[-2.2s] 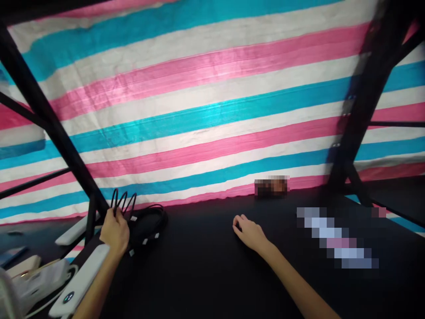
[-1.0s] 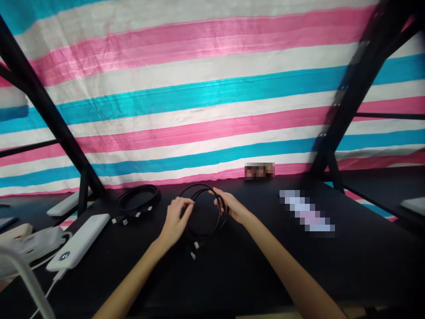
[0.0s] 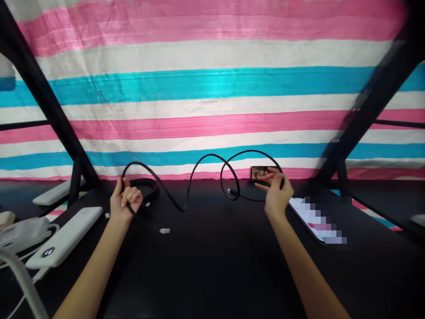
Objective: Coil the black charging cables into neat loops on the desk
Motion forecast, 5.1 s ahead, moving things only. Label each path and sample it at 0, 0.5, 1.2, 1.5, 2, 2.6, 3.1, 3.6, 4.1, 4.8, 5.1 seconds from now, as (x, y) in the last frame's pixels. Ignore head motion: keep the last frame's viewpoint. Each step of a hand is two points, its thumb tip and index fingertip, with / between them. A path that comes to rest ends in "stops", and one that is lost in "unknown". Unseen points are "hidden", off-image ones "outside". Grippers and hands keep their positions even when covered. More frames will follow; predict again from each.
black cable with silver plugs: (205, 177) (222, 186) (200, 203) (198, 202) (206, 181) (192, 204) (195, 210) (205, 216) (205, 220) (204, 218) (206, 202)
left hand: (119, 181)/(127, 181) (148, 185)/(153, 190) (166, 189)/(167, 201) (145, 183)/(151, 191) (99, 178)/(108, 182) (122, 183)/(129, 187) (136, 183)/(143, 186) (181, 194)/(183, 203) (191, 212)/(192, 201) (187, 203)/(189, 197) (176, 191)/(188, 197)
right hand: (281, 171)/(268, 175) (304, 173)/(288, 171) (228, 185)/(215, 180) (227, 185)/(217, 184) (292, 169)/(279, 172) (241, 181)/(226, 178) (223, 189)/(210, 186) (217, 193)/(212, 194) (219, 194)/(214, 187) (218, 195)/(212, 196) (225, 188)/(222, 190)

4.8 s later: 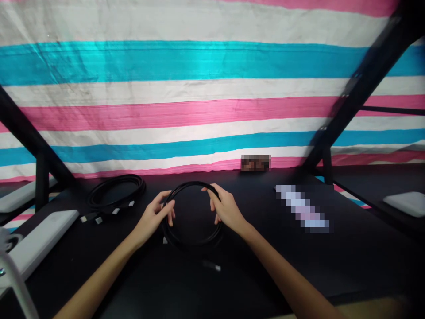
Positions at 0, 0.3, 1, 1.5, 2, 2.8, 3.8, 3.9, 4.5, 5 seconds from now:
black cable with silver plugs: (193, 215) (195, 198) (203, 186) (195, 196) (189, 209) (194, 223) (191, 225) (189, 226) (190, 232) (193, 235)
left hand: (174, 201)/(176, 193) (160, 189)/(176, 193) (161, 189)/(174, 189) (166, 192)/(180, 204) (153, 187)/(173, 195) (179, 205)/(173, 217) (170, 195)/(174, 206) (169, 194)/(175, 205) (172, 198)/(178, 189) (182, 208)/(185, 204)
right hand: (208, 190)/(202, 190) (215, 182)/(212, 184) (224, 178)/(223, 181) (218, 182)/(213, 180) (212, 189)/(203, 186) (202, 192)/(200, 184) (206, 188)/(200, 190) (206, 189)/(199, 187) (200, 196)/(196, 185) (200, 199)/(195, 191)

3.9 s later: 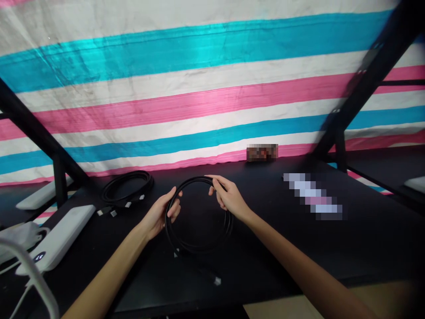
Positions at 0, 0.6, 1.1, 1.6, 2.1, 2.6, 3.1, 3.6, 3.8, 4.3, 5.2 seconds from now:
black cable with silver plugs: (198, 215) (199, 221) (203, 224) (186, 194) (188, 190) (199, 197) (199, 208) (201, 203) (201, 206) (203, 215) (204, 192)
left hand: (177, 186)/(183, 197) (180, 189)/(185, 182) (190, 199)/(193, 195) (164, 184)/(162, 200) (169, 188)/(169, 203) (180, 191)/(178, 201) (170, 185)/(182, 201) (173, 187)/(184, 188) (176, 189)/(181, 180) (184, 195)/(191, 191) (193, 199)/(191, 207)
right hand: (212, 179)/(205, 178) (207, 187)/(203, 176) (207, 190)/(202, 183) (203, 189)/(200, 195) (201, 197)/(201, 190) (225, 167)/(221, 184) (219, 172)/(219, 189) (212, 179)/(215, 188) (208, 183)/(213, 190) (205, 190)/(214, 199) (220, 170)/(233, 184)

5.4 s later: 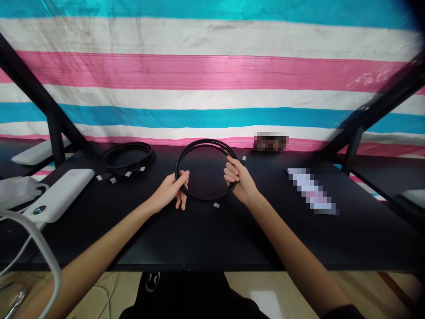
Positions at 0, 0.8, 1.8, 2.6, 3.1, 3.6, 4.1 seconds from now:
black cable with silver plugs: (207, 171) (203, 202) (205, 188) (210, 167) (210, 168) (205, 185) (207, 184)
left hand: (192, 173)/(188, 185) (191, 175)/(174, 192) (193, 183)/(195, 181) (191, 176)/(200, 185) (187, 169)/(192, 174) (179, 162)/(194, 177) (191, 184)/(192, 183)
right hand: (226, 155)/(237, 166) (207, 176)/(207, 164) (215, 164)/(216, 167) (235, 149)/(228, 153) (231, 154)/(223, 154) (220, 162)/(219, 164) (224, 156)/(220, 158)

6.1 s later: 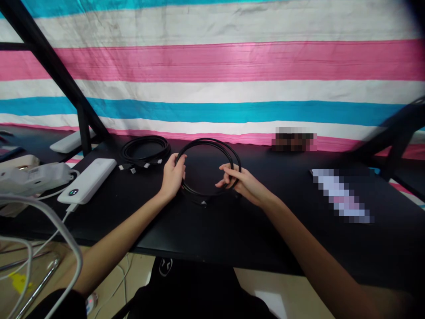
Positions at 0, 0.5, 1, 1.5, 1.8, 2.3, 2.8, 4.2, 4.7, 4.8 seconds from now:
black cable with silver plugs: (209, 169) (213, 163) (223, 148) (216, 147) (222, 146) (220, 145) (211, 175) (216, 211) (225, 187) (225, 186)
left hand: (187, 155)/(186, 158) (195, 156)/(192, 162) (216, 176)/(218, 184) (208, 166)/(211, 177) (195, 167)/(190, 179) (210, 177)/(217, 176) (193, 152)/(200, 160) (215, 176)/(219, 185) (190, 154)/(191, 156) (193, 156)/(196, 161)
right hand: (223, 168)/(220, 168) (234, 158)/(232, 167) (246, 149)/(242, 157) (240, 154)/(235, 160) (249, 151)/(243, 159) (244, 150)/(239, 156) (225, 168)/(224, 162) (218, 176)/(216, 172) (240, 157)/(234, 158) (244, 155)/(238, 155)

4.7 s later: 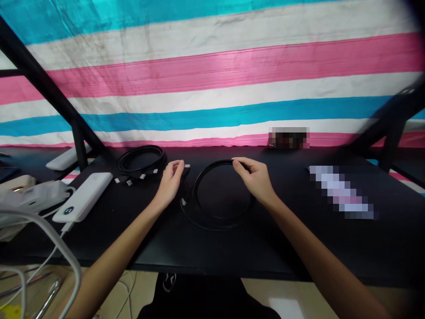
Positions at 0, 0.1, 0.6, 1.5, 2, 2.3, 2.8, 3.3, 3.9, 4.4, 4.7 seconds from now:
black cable with silver plugs: (220, 193) (220, 192) (221, 196) (218, 216) (218, 207) (215, 176) (220, 164) (215, 164) (212, 161) (211, 158) (211, 164)
left hand: (183, 162)/(185, 164) (187, 164)/(191, 168) (196, 172)/(204, 184) (213, 202)/(214, 204) (196, 172)/(203, 176) (189, 164)/(196, 165) (211, 183)/(208, 187) (207, 178)/(201, 178) (209, 181)/(209, 178) (202, 179)/(199, 171) (196, 178)/(197, 170)
right hand: (233, 162)/(228, 163) (236, 159)/(231, 159) (236, 162)/(228, 169) (210, 191)/(207, 184) (217, 180)/(223, 186) (230, 161)/(231, 174) (241, 153)/(237, 165) (228, 161)/(226, 164) (217, 173)/(220, 174) (217, 173)/(221, 169) (227, 163)/(226, 171)

